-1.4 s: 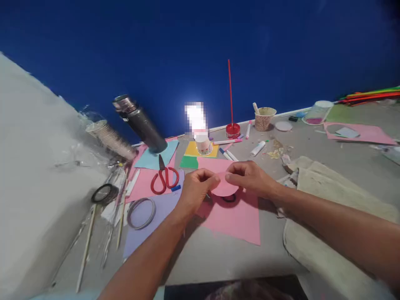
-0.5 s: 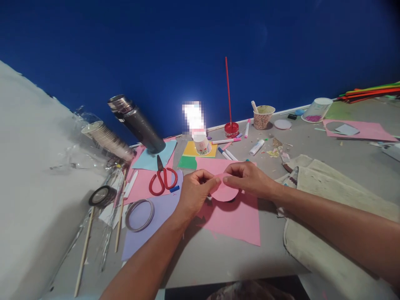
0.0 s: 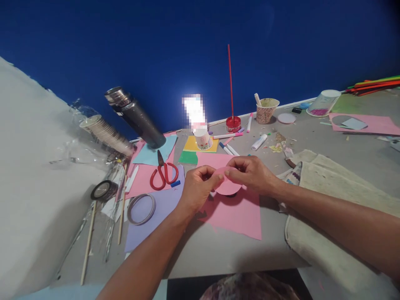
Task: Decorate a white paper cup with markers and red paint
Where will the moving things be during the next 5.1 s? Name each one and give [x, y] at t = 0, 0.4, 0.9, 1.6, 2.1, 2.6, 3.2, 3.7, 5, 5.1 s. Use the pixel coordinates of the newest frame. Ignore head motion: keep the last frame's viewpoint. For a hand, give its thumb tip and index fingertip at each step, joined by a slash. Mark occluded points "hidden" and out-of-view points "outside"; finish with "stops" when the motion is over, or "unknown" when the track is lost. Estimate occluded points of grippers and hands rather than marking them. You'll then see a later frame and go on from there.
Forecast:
pink paper circle: [227, 182] [226, 181] [225, 177] [224, 179] [221, 175] [223, 174] [228, 179] [225, 181] stops
white glue tube with blue label: [259, 142] [259, 142] [259, 142] [259, 142] [258, 127] [235, 155] [232, 159] [229, 164] [232, 168] [232, 167]
right hand: [229, 172]/[230, 178] [228, 172]/[226, 173] [227, 169]/[228, 173] [268, 131]/[259, 130] [257, 131]/[254, 129] [230, 156]/[233, 153] [229, 156]/[237, 161] [228, 168]/[227, 161] [234, 166]/[225, 169] [233, 168]/[224, 168]

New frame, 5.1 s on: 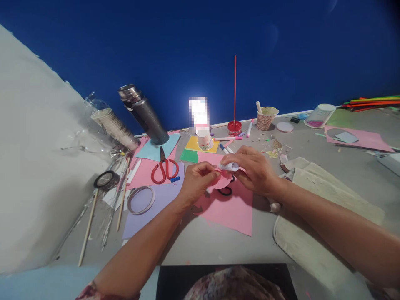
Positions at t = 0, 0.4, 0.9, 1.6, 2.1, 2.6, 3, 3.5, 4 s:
pink paper circle: [221, 178] [221, 177] [221, 174] [224, 183] [226, 187] [226, 188] [226, 189] [221, 178] [222, 167]
white glue tube with blue label: [229, 166] [229, 168] [230, 167] [241, 160] [238, 169] [238, 167] [235, 172] [249, 150] [244, 158]
left hand: [222, 173]/[218, 176] [219, 173]/[217, 177] [219, 173]/[216, 176] [222, 176]/[219, 180] [225, 179]/[222, 183] [226, 180]/[220, 184] [225, 179]/[224, 184] [215, 170]/[221, 172] [202, 159]/[217, 153]
right hand: [231, 167]/[223, 167] [231, 166]/[224, 168] [231, 166]/[225, 168] [229, 173]/[230, 167] [232, 176]/[230, 176] [231, 176]/[232, 180] [230, 177]/[235, 181] [233, 157]/[235, 162] [231, 164]/[229, 166]

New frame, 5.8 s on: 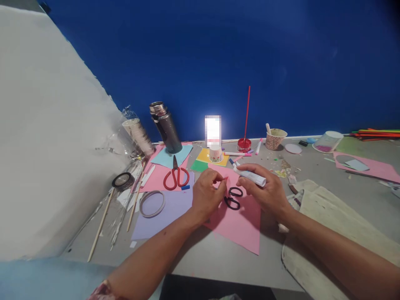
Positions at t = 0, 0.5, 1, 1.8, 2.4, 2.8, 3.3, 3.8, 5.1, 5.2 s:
pink paper circle: [221, 183] [228, 187] [228, 188] [227, 187] [228, 184] [229, 183] [229, 183] [235, 176] [231, 183] [231, 182]
white glue tube with blue label: [251, 177] [243, 180] [240, 180] [240, 179] [242, 179] [243, 178] [243, 178] [249, 169] [243, 173] [244, 173]
left hand: [223, 180]/[220, 186] [227, 181]/[227, 185] [226, 182]/[226, 185] [221, 187]/[229, 186] [224, 186]/[234, 186] [224, 188]/[235, 186] [226, 188]/[235, 187] [222, 184]/[225, 179] [233, 183]/[228, 187] [233, 183]/[227, 189]
right hand: [238, 179]/[235, 172] [236, 180]/[234, 180] [233, 180]/[234, 178] [233, 181]/[232, 180] [234, 180]/[233, 178] [235, 179]/[235, 177] [237, 179]/[235, 178] [245, 166]/[244, 168] [236, 181]/[233, 170] [236, 181]/[232, 170]

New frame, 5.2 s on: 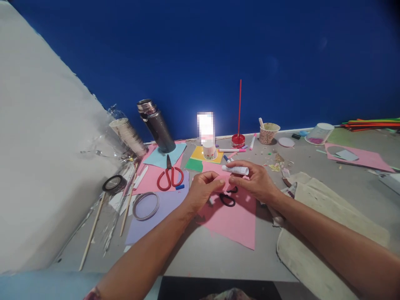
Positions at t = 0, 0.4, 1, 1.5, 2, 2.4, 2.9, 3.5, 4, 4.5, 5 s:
pink paper circle: [224, 180] [225, 183] [225, 183] [225, 185] [225, 185] [226, 184] [224, 189] [217, 183] [226, 177] [225, 182] [212, 179]
white glue tube with blue label: [237, 170] [237, 170] [235, 172] [236, 171] [238, 168] [237, 167] [234, 172] [237, 181] [249, 192] [249, 192] [240, 185]
left hand: [226, 180]/[221, 186] [228, 180]/[222, 187] [230, 182]/[223, 188] [227, 178]/[220, 189] [219, 169]/[219, 186] [227, 177]/[216, 189] [226, 181]/[220, 188] [217, 168]/[211, 178] [229, 180]/[222, 168] [230, 182]/[225, 177] [219, 179]/[223, 180]
right hand: [229, 178]/[226, 167] [229, 179]/[225, 168] [228, 180]/[224, 170] [230, 179]/[225, 169] [231, 177]/[228, 167] [231, 177]/[228, 167] [230, 182]/[223, 169] [235, 182]/[232, 181] [229, 180]/[233, 182] [228, 188]/[234, 189] [241, 192]/[241, 180]

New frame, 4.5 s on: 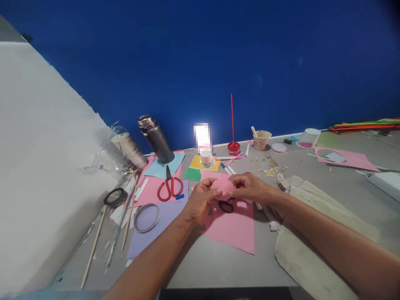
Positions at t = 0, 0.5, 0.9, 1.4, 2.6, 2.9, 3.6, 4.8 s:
pink paper circle: [223, 189] [210, 187] [218, 183] [212, 177] [211, 185] [213, 183] [213, 183] [219, 185]
white glue tube with blue label: [246, 199] [238, 191] [238, 181] [236, 170] [248, 163] [251, 165] [249, 161] [225, 183]
left hand: [226, 190]/[222, 185] [217, 187]/[220, 187] [209, 191]/[219, 186] [211, 185]/[213, 177] [209, 179]/[213, 179] [203, 172]/[213, 175] [205, 172]/[212, 173] [218, 179]/[220, 172]
right hand: [226, 195]/[232, 196] [239, 198]/[238, 187] [238, 183]/[241, 183] [242, 176]/[243, 178] [247, 165]/[247, 163] [249, 159]/[250, 152] [245, 163]/[248, 164] [222, 186]/[227, 188]

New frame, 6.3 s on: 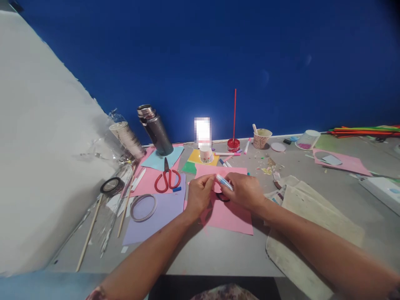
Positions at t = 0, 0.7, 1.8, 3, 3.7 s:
left hand: [215, 176]/[219, 182] [214, 178]/[209, 192] [214, 179]/[217, 177] [214, 182]/[218, 174] unknown

